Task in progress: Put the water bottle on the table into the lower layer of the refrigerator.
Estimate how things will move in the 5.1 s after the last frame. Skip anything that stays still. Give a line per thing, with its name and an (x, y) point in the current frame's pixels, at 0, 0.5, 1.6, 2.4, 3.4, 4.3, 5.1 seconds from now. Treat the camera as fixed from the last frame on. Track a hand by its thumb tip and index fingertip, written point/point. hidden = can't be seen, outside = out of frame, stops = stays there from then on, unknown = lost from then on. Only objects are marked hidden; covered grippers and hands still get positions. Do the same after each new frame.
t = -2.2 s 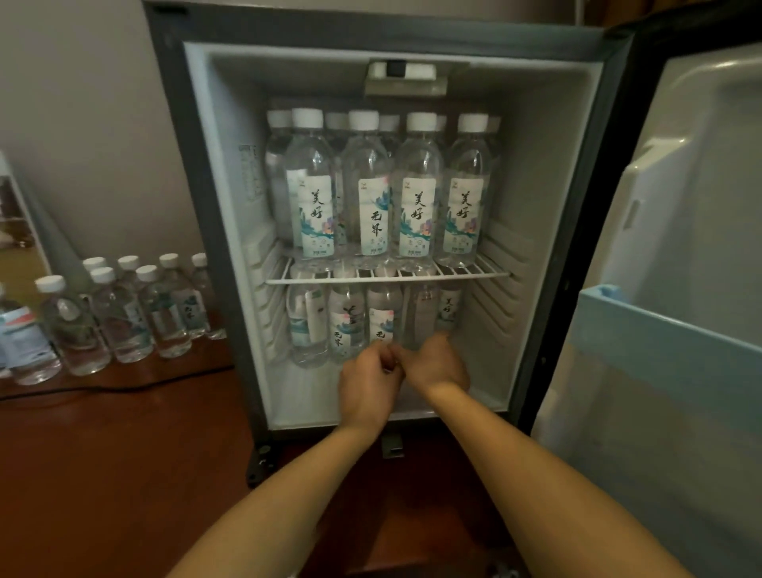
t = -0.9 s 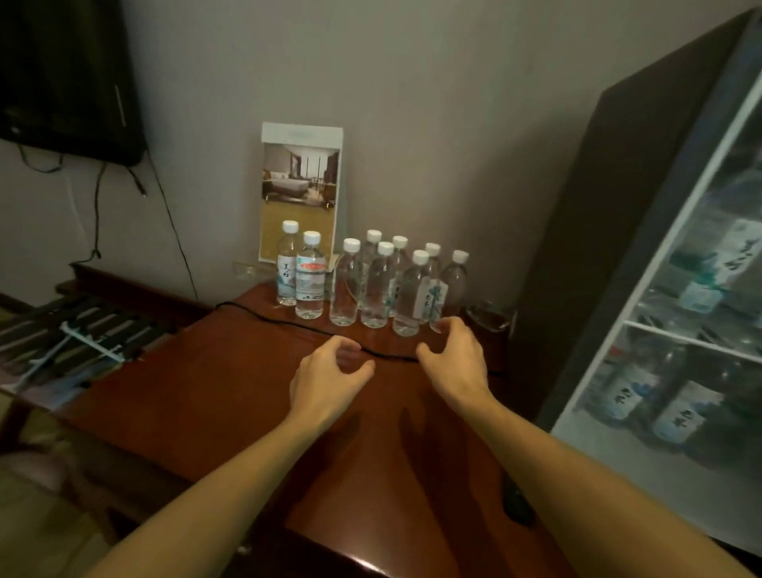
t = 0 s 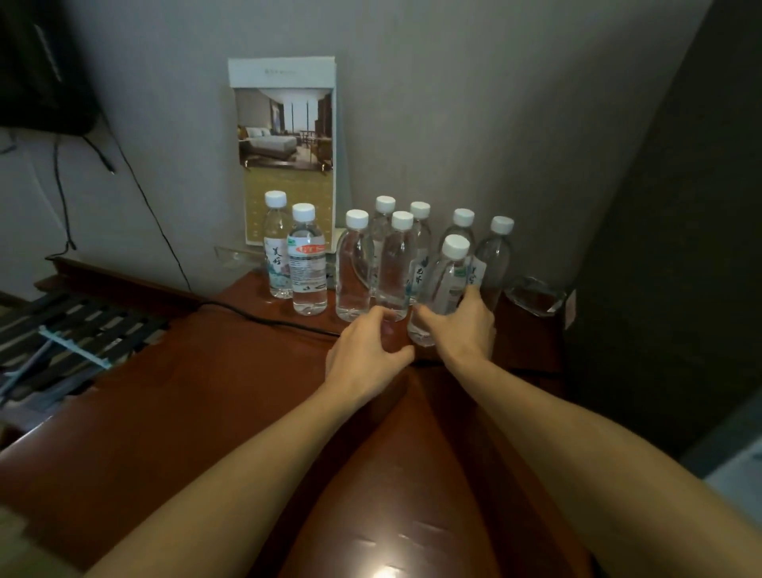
clear water bottle with red-marked label: (439, 290) (503, 373) outside outside outside stops
left hand: (414, 345)/(398, 315) (494, 463)/(475, 395) outside outside outside (362, 304)/(333, 275) (366, 317)/(340, 282)
right hand: (415, 302)/(449, 294) (454, 425)/(505, 380) outside outside outside (343, 266)/(374, 231) (329, 282)/(362, 241)

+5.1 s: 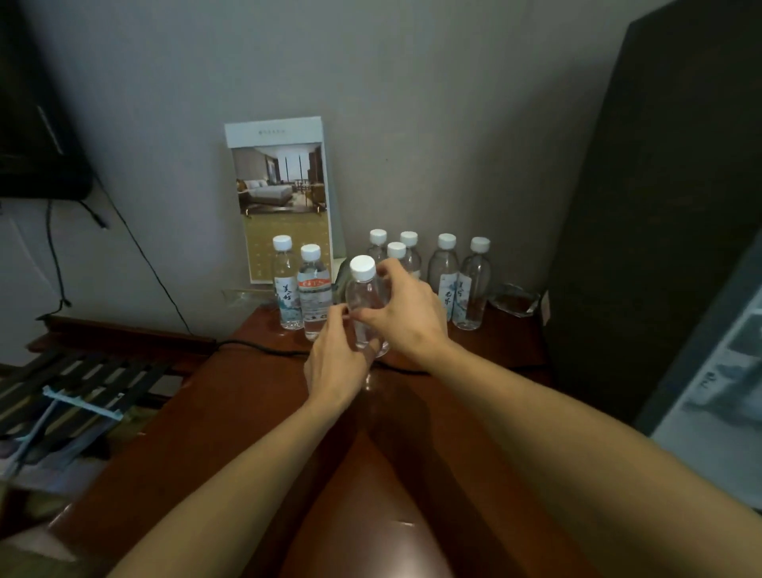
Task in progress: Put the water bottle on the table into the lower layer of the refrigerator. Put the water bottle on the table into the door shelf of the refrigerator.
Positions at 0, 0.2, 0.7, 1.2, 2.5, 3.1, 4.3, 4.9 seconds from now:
clear water bottle with white cap: (367, 307) (394, 315) (695, 395) hidden hidden hidden hidden hidden
left hand: (379, 337)/(352, 310) (420, 356)/(385, 326) outside/(663, 427) unknown
right hand: (348, 311)/(370, 274) (378, 318)/(405, 281) (745, 411)/outside unknown

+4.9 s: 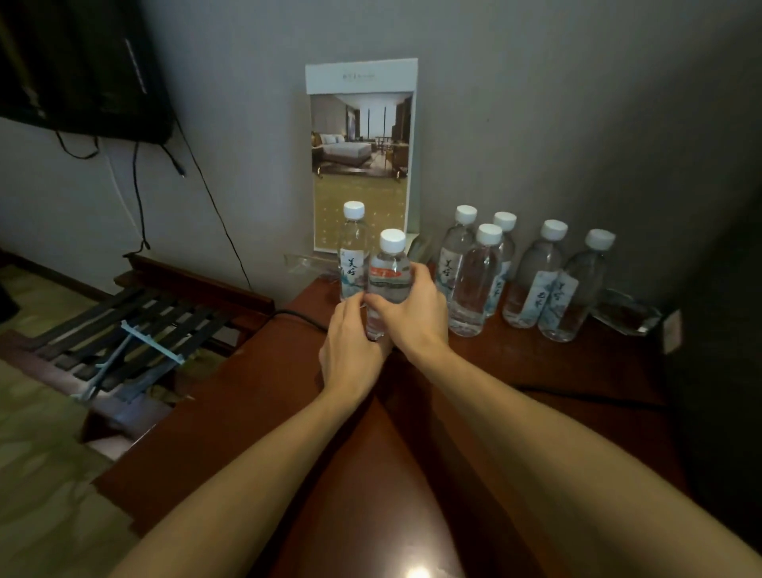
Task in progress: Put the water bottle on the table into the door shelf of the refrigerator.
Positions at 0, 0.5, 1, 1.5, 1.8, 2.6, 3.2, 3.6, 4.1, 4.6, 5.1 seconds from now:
clear water bottle with red-marked label: (388, 285) (464, 320) hidden hidden hidden hidden hidden hidden hidden hidden hidden
left hand: (392, 326)/(368, 295) (467, 398)/(436, 335) unknown
right hand: (361, 292)/(399, 265) (413, 355)/(480, 299) unknown

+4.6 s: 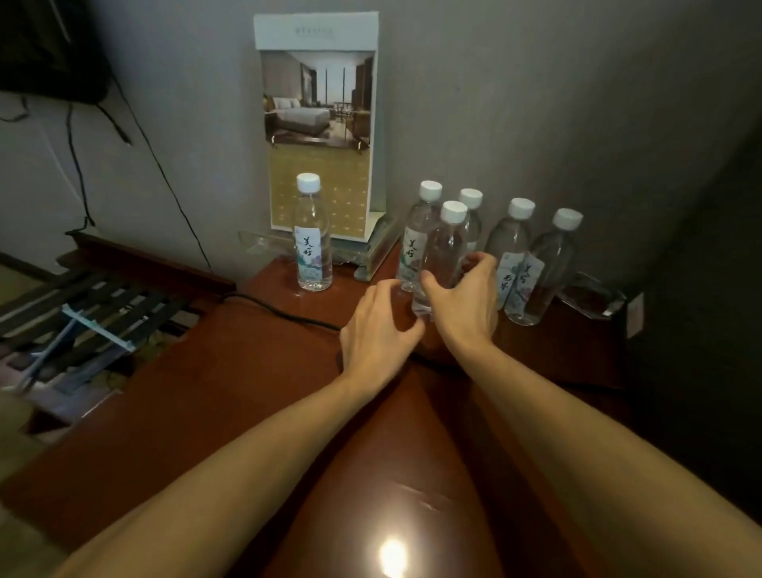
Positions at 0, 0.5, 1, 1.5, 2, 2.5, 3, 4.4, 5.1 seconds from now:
clear water bottle with white cap: (442, 259) (443, 266) (510, 298) hidden hidden hidden hidden hidden hidden
left hand: (423, 314)/(400, 281) (427, 297)/(419, 268) (503, 349)/(485, 304) unknown
right hand: (424, 270)/(465, 257) (425, 275)/(457, 266) (492, 323)/(543, 290) unknown

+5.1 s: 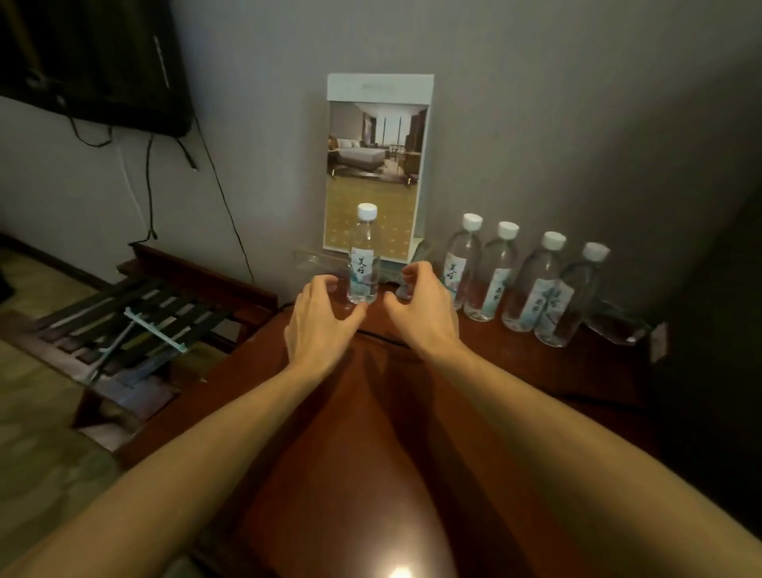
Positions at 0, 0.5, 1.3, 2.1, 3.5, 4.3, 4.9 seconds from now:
water bottle with teal calligraphy label: (364, 255) (364, 251) (528, 268) hidden hidden hidden hidden
left hand: (365, 301)/(336, 281) (368, 288)/(348, 266) (534, 316)/(506, 287) unknown
right hand: (386, 292)/(404, 270) (352, 272)/(372, 250) (496, 293)/(544, 261) unknown

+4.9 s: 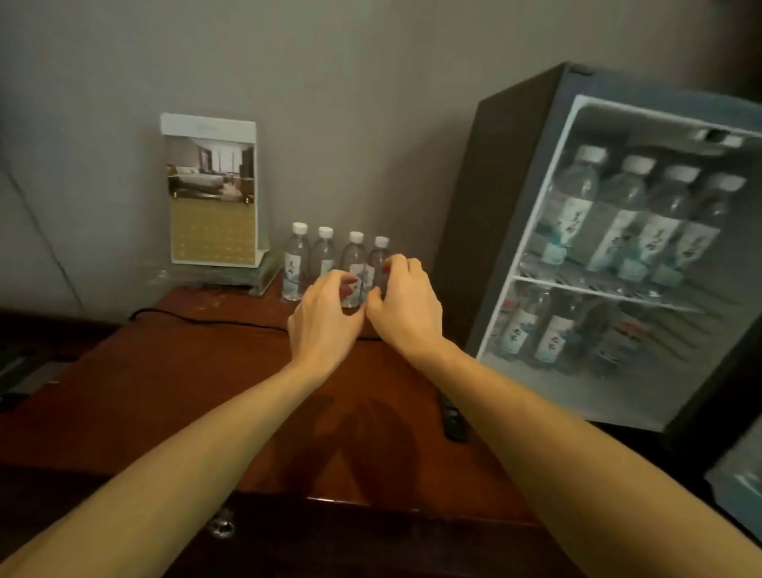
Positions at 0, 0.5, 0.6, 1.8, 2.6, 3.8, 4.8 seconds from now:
water bottle with teal calligraphy label: (377, 267) (377, 267) (377, 267) (425, 299) outside outside outside
left hand: (366, 292)/(355, 278) (353, 315)/(334, 296) (356, 311)/(341, 293) (418, 343)/(407, 308) (761, 466)/(737, 417) outside (482, 377)/(470, 353)
right hand: (377, 283)/(385, 265) (369, 286)/(390, 273) (368, 285)/(391, 273) (407, 302)/(439, 280) (747, 414)/outside outside (491, 354)/(503, 349)

